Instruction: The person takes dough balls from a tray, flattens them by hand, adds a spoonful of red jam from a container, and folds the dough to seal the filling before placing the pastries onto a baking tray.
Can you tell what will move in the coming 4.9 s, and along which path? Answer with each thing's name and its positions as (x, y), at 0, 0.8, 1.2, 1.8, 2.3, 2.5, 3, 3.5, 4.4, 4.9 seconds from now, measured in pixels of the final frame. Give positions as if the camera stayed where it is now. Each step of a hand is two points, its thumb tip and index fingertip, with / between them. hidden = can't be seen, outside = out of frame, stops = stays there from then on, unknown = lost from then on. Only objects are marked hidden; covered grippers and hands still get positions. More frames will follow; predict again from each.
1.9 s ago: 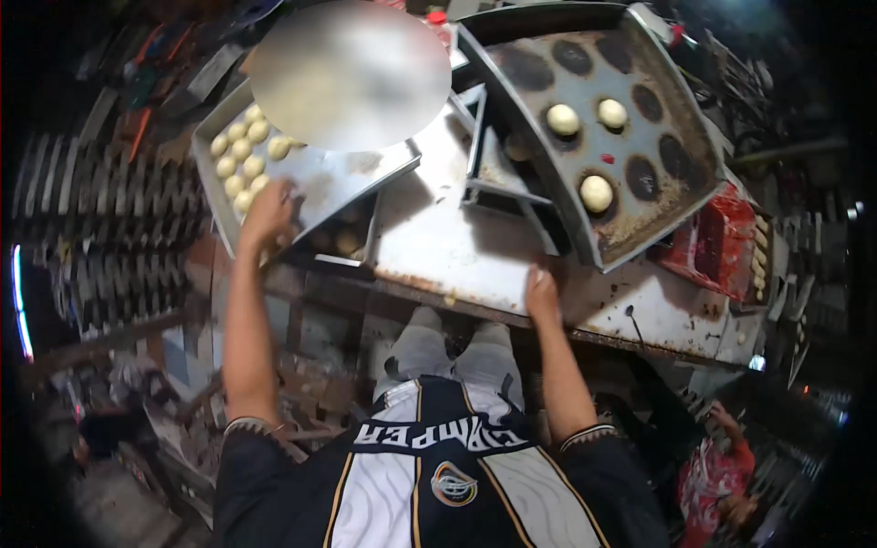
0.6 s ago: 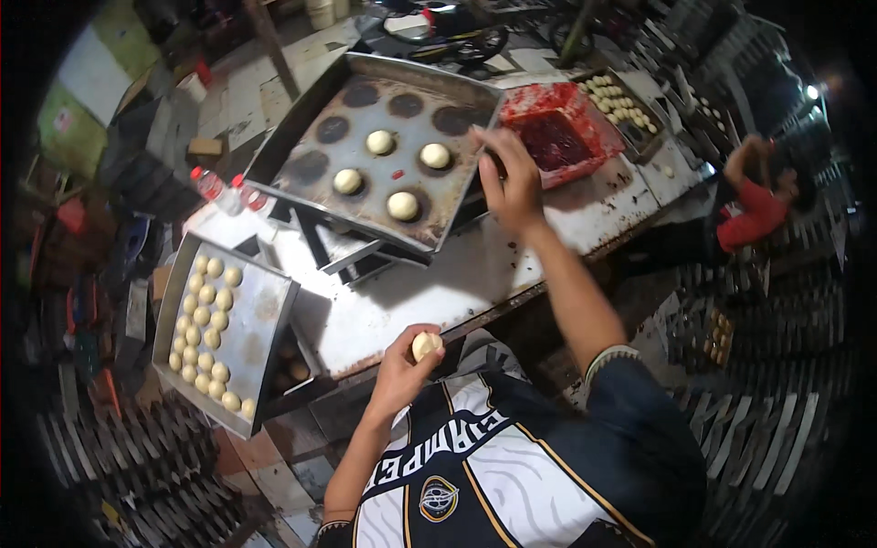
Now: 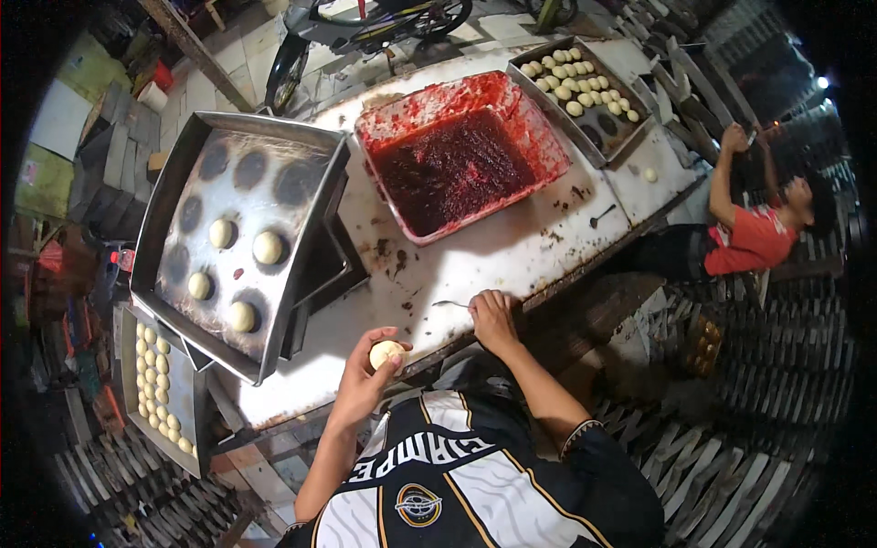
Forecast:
metal spoon: (452, 304) (468, 202) (471, 208) (420, 174) (446, 240) (434, 254) (491, 256) (498, 269) stops
pale dough ball: (386, 356) (366, 322) (363, 325) (462, 237) (428, 242) (411, 255) (400, 267) (396, 371) (314, 441) hidden
left hand: (399, 354)/(392, 336) (375, 310)/(366, 300) (367, 309)/(361, 303) (472, 226)/(474, 215) (367, 214)/(433, 219) (351, 230)/(412, 232) (428, 284)/(394, 235) (399, 385)/(391, 334) (322, 435)/(324, 416) (224, 446)/(233, 434)
right hand: (473, 308)/(476, 302) (480, 184)/(487, 190) (494, 186)/(488, 192) (463, 189)/(455, 174) (489, 246)/(475, 233) (475, 261)/(461, 250) (506, 281)/(507, 255) (409, 378)/(409, 341) (328, 435)/(310, 395) (340, 349)/(338, 337)

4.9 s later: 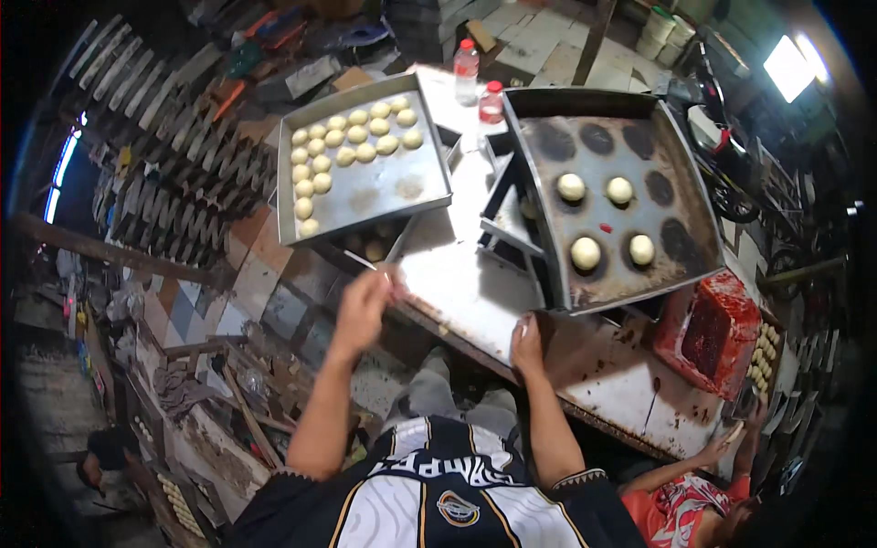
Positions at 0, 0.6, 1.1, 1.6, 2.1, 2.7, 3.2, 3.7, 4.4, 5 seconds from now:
metal spoon: (651, 400) (651, 400) (651, 400) (655, 397) (660, 394) (704, 356) (688, 357) (713, 351) (680, 368) (666, 396)
pale dough ball: hidden hidden (668, 302) (672, 231) stops
pale dough ball: (322, 182) (315, 179) (323, 246) (427, 310) (587, 405) (659, 361) (653, 348) (714, 371) (709, 369) (701, 384)
left hand: (385, 275)/(400, 277) (321, 182)/(311, 170) (315, 226)/(323, 229) (437, 314)/(442, 298) (562, 408)/(567, 397) (621, 361)/(617, 352) (616, 349)/(609, 339) (691, 372)/(687, 364) (679, 307)/(681, 345) (658, 390)/(669, 342)
right hand: (515, 322)/(519, 313) (534, 336)/(543, 332) (663, 280)/(673, 278) (705, 247)/(707, 212) (654, 402)/(663, 404) (714, 374)/(711, 368) (702, 358)/(696, 358) (719, 368)/(720, 358) (683, 391)/(690, 380) (637, 402)/(666, 389)

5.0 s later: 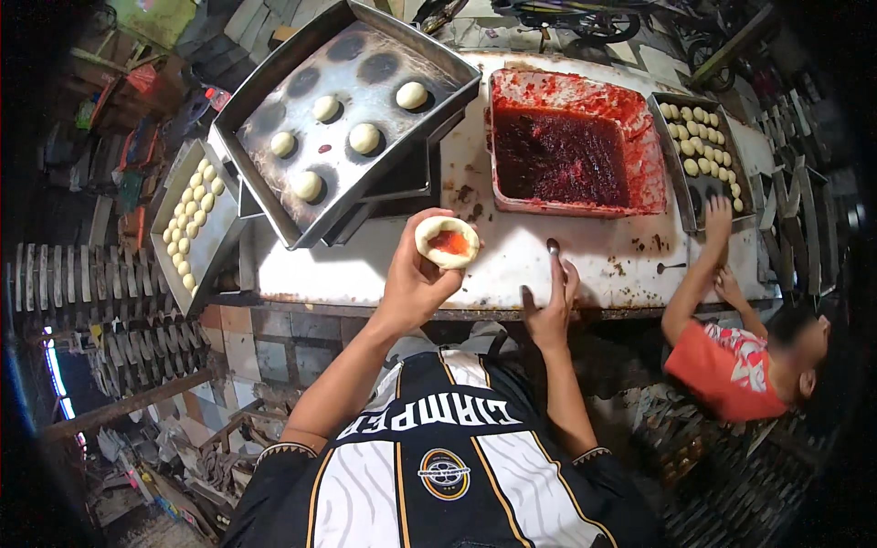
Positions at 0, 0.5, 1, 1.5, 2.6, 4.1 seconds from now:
pale dough ball: (447, 241) (342, 330) (315, 322) hidden (355, 166) (375, 67)
pale dough ball: (185, 275) (185, 275) (185, 275) (185, 275) (214, 313) (175, 491)
left hand: (466, 267)/(449, 206) (306, 348)/(314, 319) (300, 330)/(310, 308) (234, 296)/(243, 290) (200, 304)/(216, 301) (158, 510)/(158, 524)
right hand: (524, 281)/(555, 251) (326, 351)/(333, 342) (298, 325)/(293, 297) (387, 273)/(390, 263) (312, 154)/(305, 143) (407, 324)/(397, 313)

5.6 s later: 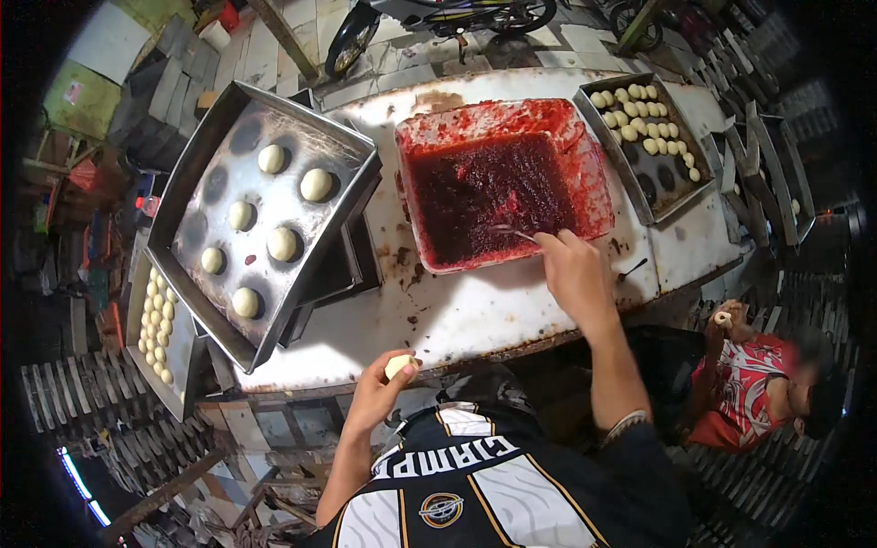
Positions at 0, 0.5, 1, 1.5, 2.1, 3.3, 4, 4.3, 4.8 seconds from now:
metal spoon: (518, 233) (483, 224) (492, 237) (455, 273) (511, 292) (507, 315) stops
pale dough ball: (400, 367) (398, 354) (402, 329) (451, 291) (392, 325) (324, 445) (365, 363) (349, 362) (311, 359)
pale dough ball: (158, 347) (158, 347) (158, 347) (158, 347) (158, 347) (158, 347) (158, 347) (158, 347) (169, 325)
left hand: (413, 368)/(404, 354) (407, 348)/(402, 334) (422, 328)/(411, 309) (429, 280)/(461, 266) (400, 345)/(396, 301) (292, 452)/(312, 425) (269, 411)/(294, 397) (183, 384)/(189, 378) (169, 322)/(167, 313)
right hand: (553, 242)/(546, 232) (515, 222)/(519, 228) (531, 230)/(519, 232) (511, 263)/(499, 244) (522, 316)/(520, 298) (316, 479)/(309, 486) (357, 369)/(352, 356) (346, 363)/(346, 359) (381, 335)/(387, 325)

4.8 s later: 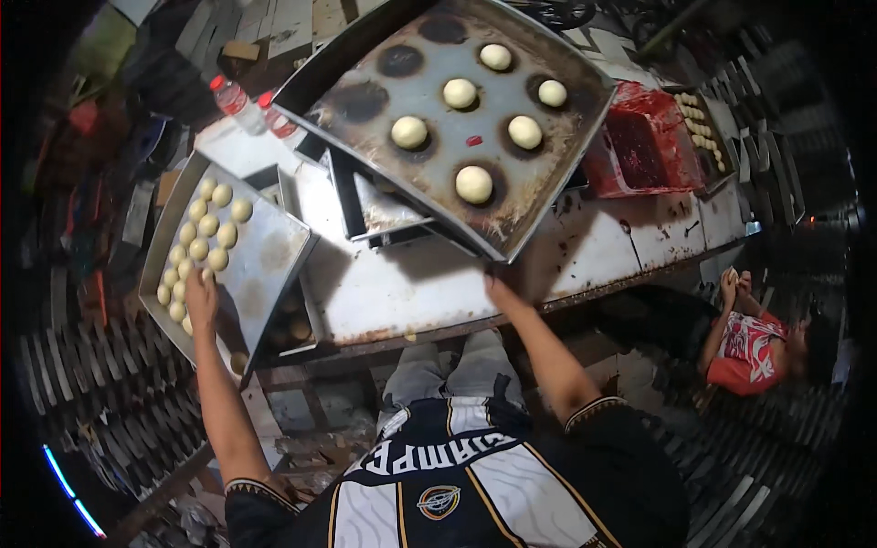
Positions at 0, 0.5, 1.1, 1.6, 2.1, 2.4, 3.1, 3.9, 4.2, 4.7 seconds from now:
metal spoon: (632, 242) hidden hidden (605, 236) (646, 165) (644, 165) (639, 167) (629, 221) (606, 224) (619, 228)
pale dough ball: (518, 258) (555, 207) (372, 70) stops
pale dough ball: (207, 275) (264, 381) (467, 340) (580, 280) (580, 253) (575, 248) (622, 211) (603, 210) (612, 222) (615, 323)
left hand: (206, 274)/(202, 262) (245, 377)/(257, 359) (485, 343)/(480, 327) (587, 278)/(581, 271) (585, 248)/(570, 242) (580, 244)/(569, 240) (634, 209)/(616, 198) (578, 178)/(595, 191) (624, 241)/(604, 198) (609, 323)/(605, 295)
right hand: (490, 272)/(496, 262) (524, 189)/(532, 180) (536, 286)/(542, 261) (606, 251)/(611, 245) (659, 173)/(653, 166) (627, 162)/(628, 169) (658, 175)/(646, 173) (643, 234)/(642, 223) (613, 255)/(615, 233) (627, 320)/(627, 303)

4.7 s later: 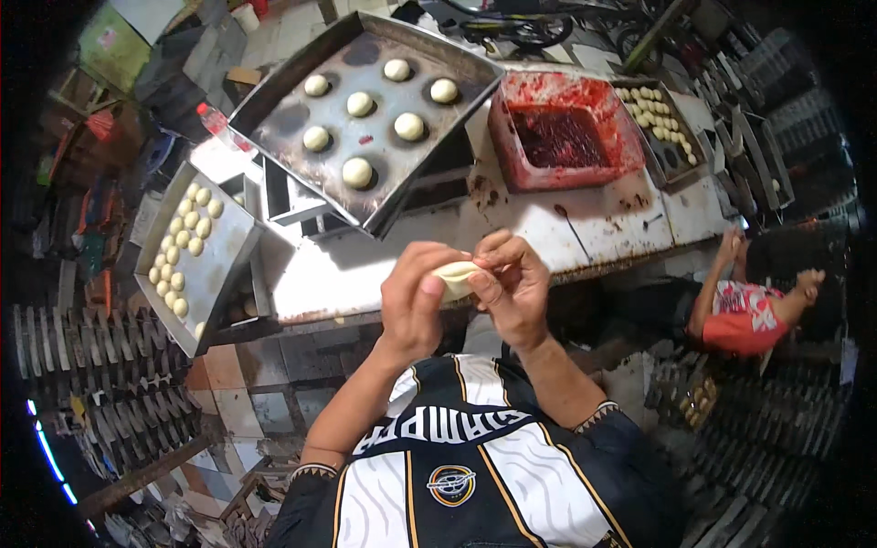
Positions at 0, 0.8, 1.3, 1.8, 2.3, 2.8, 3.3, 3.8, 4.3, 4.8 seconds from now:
metal spoon: (571, 229) (571, 229) (571, 229) (571, 229) (571, 229) (571, 229) (559, 227) (571, 156) (555, 171) (563, 150)
pale dough ball: (456, 277) (405, 283) (369, 249) (328, 207) (280, 159) (284, 119) stops
pale dough ball: (201, 330) (201, 330) (195, 332) (189, 333) (188, 335) (338, 308) (491, 256) (503, 229) (490, 212) (552, 182)
left hand: (441, 274)/(456, 252) (399, 274)/(404, 266) (200, 324)/(189, 324) (198, 325)/(195, 328) (183, 334)/(191, 323) (360, 313)/(362, 297) (491, 261)/(487, 242) (503, 240)/(494, 232) (489, 223)/(478, 215) (561, 185)/(549, 177)
right hand: (476, 277)/(483, 261) (416, 279)/(414, 250) (420, 291)/(416, 284) (417, 273)/(421, 265) (275, 153)/(266, 139) (369, 231)/(359, 208) (569, 247)/(574, 242) (597, 162)/(591, 158) (566, 160)/(567, 165) (590, 153)/(580, 148)

